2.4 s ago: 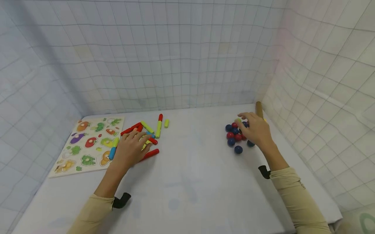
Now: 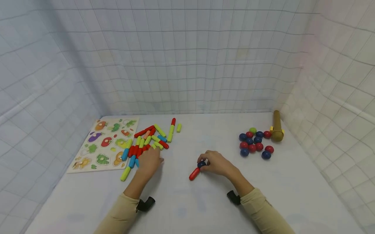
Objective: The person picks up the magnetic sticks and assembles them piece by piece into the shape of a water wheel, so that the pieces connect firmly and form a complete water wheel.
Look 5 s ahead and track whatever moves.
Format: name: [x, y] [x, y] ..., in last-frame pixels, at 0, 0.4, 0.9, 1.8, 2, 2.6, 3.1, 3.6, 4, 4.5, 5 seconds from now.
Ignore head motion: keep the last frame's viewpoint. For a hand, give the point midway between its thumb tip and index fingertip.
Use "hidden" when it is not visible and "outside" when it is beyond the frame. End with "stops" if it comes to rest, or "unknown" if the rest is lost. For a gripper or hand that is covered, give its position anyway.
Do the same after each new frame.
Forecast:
red magnetic stick: [195, 174] [199, 175] [199, 177] [204, 177] [207, 176] [207, 175] [209, 175] [209, 175] [210, 174] hidden hidden
red magnetic stick: [149, 161] [155, 160] [188, 167] [193, 174] [195, 175] [196, 175] [197, 176] [197, 177] [199, 178] [202, 177] [203, 177]
yellow-green magnetic stick: [149, 157] [149, 157] [149, 157] [149, 157] [154, 159] [170, 163] [184, 167] [193, 168] [190, 173] [192, 174] [193, 175]
light blue magnetic stick: [137, 162] [137, 162] [137, 162] [137, 162] [137, 162] [137, 162] [137, 162] [137, 162] [137, 162] [141, 164] [161, 161]
left hand: [158, 160] [150, 162] [181, 170] [166, 159] [150, 153] [148, 157] [178, 169] [187, 170] [172, 167] [136, 163] [157, 163]

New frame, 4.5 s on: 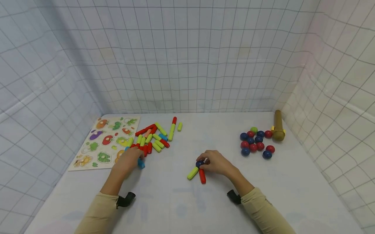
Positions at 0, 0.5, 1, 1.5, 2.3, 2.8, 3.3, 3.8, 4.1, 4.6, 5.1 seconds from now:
red magnetic stick: hidden hidden hidden hidden hidden hidden hidden hidden [204, 151] [197, 153] [195, 153]
red magnetic stick: [203, 176] [203, 176] [203, 176] [204, 176] [209, 174] [204, 161] [203, 161] [203, 161] [203, 161] [202, 161] hidden
yellow-green magnetic stick: [193, 173] [193, 174] [194, 174] [194, 175] [199, 175] [202, 176] [202, 175] [204, 175] [205, 175] hidden hidden
light blue magnetic stick: [141, 163] [162, 160] [188, 163] [191, 165] [191, 169] [192, 173] [192, 173] [194, 174] [196, 176] [200, 174] [201, 174]
yellow-green magnetic stick: [126, 172] [126, 172] [126, 172] [126, 172] hidden hidden [185, 163] [191, 164] [188, 168] [189, 169] [190, 171]
left hand: [137, 162] [158, 162] [184, 165] [185, 166] [126, 166] [138, 167] [181, 164] [188, 165] [168, 158] [131, 157] [139, 159]

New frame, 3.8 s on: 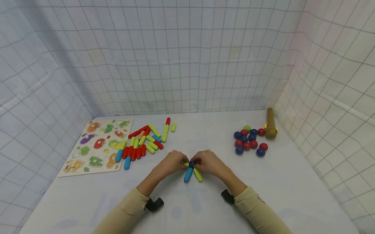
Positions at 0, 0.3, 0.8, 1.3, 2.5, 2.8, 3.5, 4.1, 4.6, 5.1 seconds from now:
red magnetic stick: hidden [198, 151] [192, 153] [189, 154] [187, 154] [188, 152] [191, 153] [193, 153] [197, 157] [198, 161]
red magnetic stick: [197, 161] [197, 162] [196, 162] hidden [197, 157] [199, 158] [200, 159] [200, 161] [198, 168] [194, 171]
yellow-green magnetic stick: [198, 175] [200, 175] hidden hidden [198, 165] [201, 167] [198, 169] [197, 171] [189, 173] [184, 173]
light blue magnetic stick: [189, 175] [191, 176] [194, 175] [196, 174] [195, 174] [194, 174] [190, 175] [189, 175] [181, 172] hidden
yellow-green magnetic stick: [186, 164] [182, 169] [184, 170] [184, 172] [184, 173] [183, 174] hidden hidden hidden hidden
light blue magnetic stick: [127, 163] [127, 163] hidden hidden [181, 164] hidden hidden hidden [184, 152] [188, 152]
dark blue magnetic ball: [239, 150] [239, 150] [239, 150] [239, 150] [239, 150] [239, 150] [226, 152] [209, 158] [207, 172] [201, 179]
dark blue magnetic ball: [260, 152] [260, 152] [260, 152] [260, 152] [260, 152] [260, 152] [260, 152] [260, 152] [260, 152] [251, 155]
left hand: [182, 166] [162, 160] [124, 160] [133, 162] [178, 164] [187, 164] [186, 164] stops

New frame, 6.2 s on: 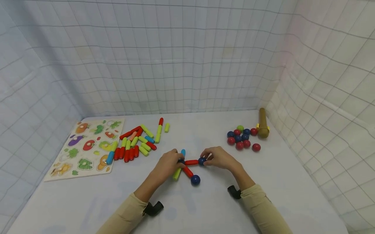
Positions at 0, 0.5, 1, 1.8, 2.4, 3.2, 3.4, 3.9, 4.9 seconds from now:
red magnetic stick: [191, 162] [188, 169] [186, 170] [189, 173] [187, 174] hidden hidden hidden hidden
red magnetic stick: [187, 172] [179, 174] [178, 174] [179, 175] [178, 176] hidden hidden hidden hidden
yellow-green magnetic stick: [176, 174] hidden hidden hidden hidden [176, 153] hidden hidden [182, 153]
yellow-green magnetic stick: hidden [176, 152] [178, 152] [184, 155] [185, 155] [192, 163] [192, 163] [192, 163] [192, 169]
light blue magnetic stick: [183, 154] [187, 157] [187, 157] [193, 160] [192, 162] [187, 172] stops
dark blue magnetic ball: [195, 180] [179, 186] [177, 187] [175, 187] [172, 187] [158, 162] [158, 163] [158, 163] [163, 155]
dark blue magnetic ball: [202, 161] [197, 175] [195, 178] [196, 183] [193, 185] [167, 183] [167, 183] [167, 183] hidden
red magnetic ball: [256, 148] [248, 147] [240, 146] [202, 156] [202, 159] [194, 182] [194, 182] [195, 182] [192, 185]
red magnetic ball: [239, 146] [239, 146] [239, 146] [239, 146] [234, 148] [226, 151] [215, 155] [202, 163] [203, 172]
right hand: [198, 159] [245, 143] [227, 147] [196, 156] unknown

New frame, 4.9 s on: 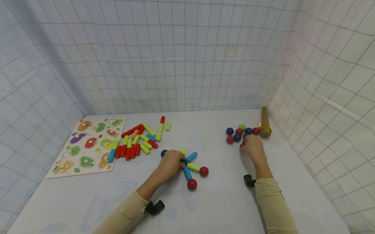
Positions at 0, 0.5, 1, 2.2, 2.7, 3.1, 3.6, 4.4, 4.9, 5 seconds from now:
yellow-green magnetic stick: [183, 152] [183, 152] [184, 152] [192, 155] [192, 155] [192, 155] hidden hidden hidden hidden
yellow-green magnetic stick: [193, 168] [193, 168] [193, 168] [190, 172] [191, 173] [190, 172] [190, 175] [197, 172] stops
dark blue magnetic ball: [164, 153] [164, 154] [164, 152] [178, 146] stops
dark blue magnetic ball: hidden hidden hidden [161, 160] [162, 160] [161, 160] [163, 162] [167, 166] stops
red magnetic ball: [192, 185] [192, 184] [191, 185] [178, 186] [178, 186] [179, 185] [178, 186] [189, 185] stops
red magnetic ball: [204, 171] [203, 172] [203, 173] [196, 183] [196, 183] [196, 183] [196, 183] [204, 179] stops
red magnetic ball: [243, 146] [207, 154] [201, 156] [206, 161] [206, 161] [205, 163] [207, 161] [210, 156] stops
red magnetic ball: [230, 139] [230, 139] [230, 139] [216, 145] [201, 150] [197, 150] [197, 150] [197, 146] stops
yellow-green magnetic stick: [145, 150] [145, 150] [145, 150] [145, 150] [145, 150] [145, 150] [145, 150] [163, 149] [172, 156] [172, 156]
left hand: [180, 164] [179, 164] [179, 163] [182, 163] [182, 164] [180, 162] [143, 145] [159, 152] [168, 156] [168, 156]
right hand: [234, 146] [201, 154] [197, 156] [210, 145] [195, 149] [191, 150] [174, 166] [180, 163] stops

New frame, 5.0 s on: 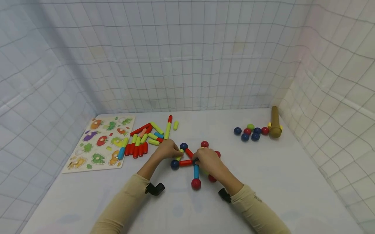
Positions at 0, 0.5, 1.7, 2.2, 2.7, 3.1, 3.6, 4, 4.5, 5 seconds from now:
red magnetic stick: [186, 163] [185, 163] [187, 159] [187, 159] [187, 159] [187, 159] [187, 159] [189, 156] [196, 150] [197, 150]
red magnetic stick: [189, 153] [189, 153] [194, 151] [194, 151] [194, 151] [195, 151] [194, 151] [198, 150] hidden hidden
yellow-green magnetic stick: [204, 171] [204, 171] [201, 173] [202, 173] [201, 173] [201, 173] [201, 173] [200, 172] [193, 168] [193, 168]
light blue magnetic stick: [196, 172] [196, 171] [193, 171] [193, 172] [190, 170] [189, 169] [189, 170] [189, 166] [190, 158] [190, 157]
dark blue magnetic ball: [183, 147] [184, 147] [192, 144] [192, 144] [192, 145] [193, 144] [193, 144] [198, 143] [213, 145] [215, 145]
dark blue magnetic ball: [175, 164] [175, 164] [177, 157] [177, 156] [177, 156] [177, 156] [177, 156] [180, 151] [194, 142] [195, 142]
red magnetic ball: [196, 184] [196, 184] [188, 183] [188, 182] [182, 178] [180, 177] [180, 177] [179, 172] [180, 155] [180, 154]
red magnetic ball: [212, 178] [212, 177] [206, 183] [206, 183] [206, 184] [205, 184] [205, 184] [202, 183] [186, 177] [185, 176]
red magnetic ball: [217, 154] [218, 154] hidden hidden hidden hidden hidden hidden [211, 179] [211, 180]
yellow-green magnetic stick: [179, 155] [180, 155] [185, 150] [185, 150] [185, 150] [185, 150] [185, 150] [189, 147] [203, 144] [204, 145]
yellow-green magnetic stick: [154, 142] hidden [153, 136] [180, 169] [179, 168] [179, 166] [179, 166] [180, 161] [187, 149] [188, 148]
red magnetic stick: [145, 148] [145, 148] [145, 148] [145, 148] [145, 148] [145, 148] [148, 149] [149, 149] [172, 160] [180, 167]
left hand: [175, 155] [153, 142] [152, 142] [173, 166] [174, 167] [171, 165] [142, 151] [144, 151] [166, 157] [173, 160]

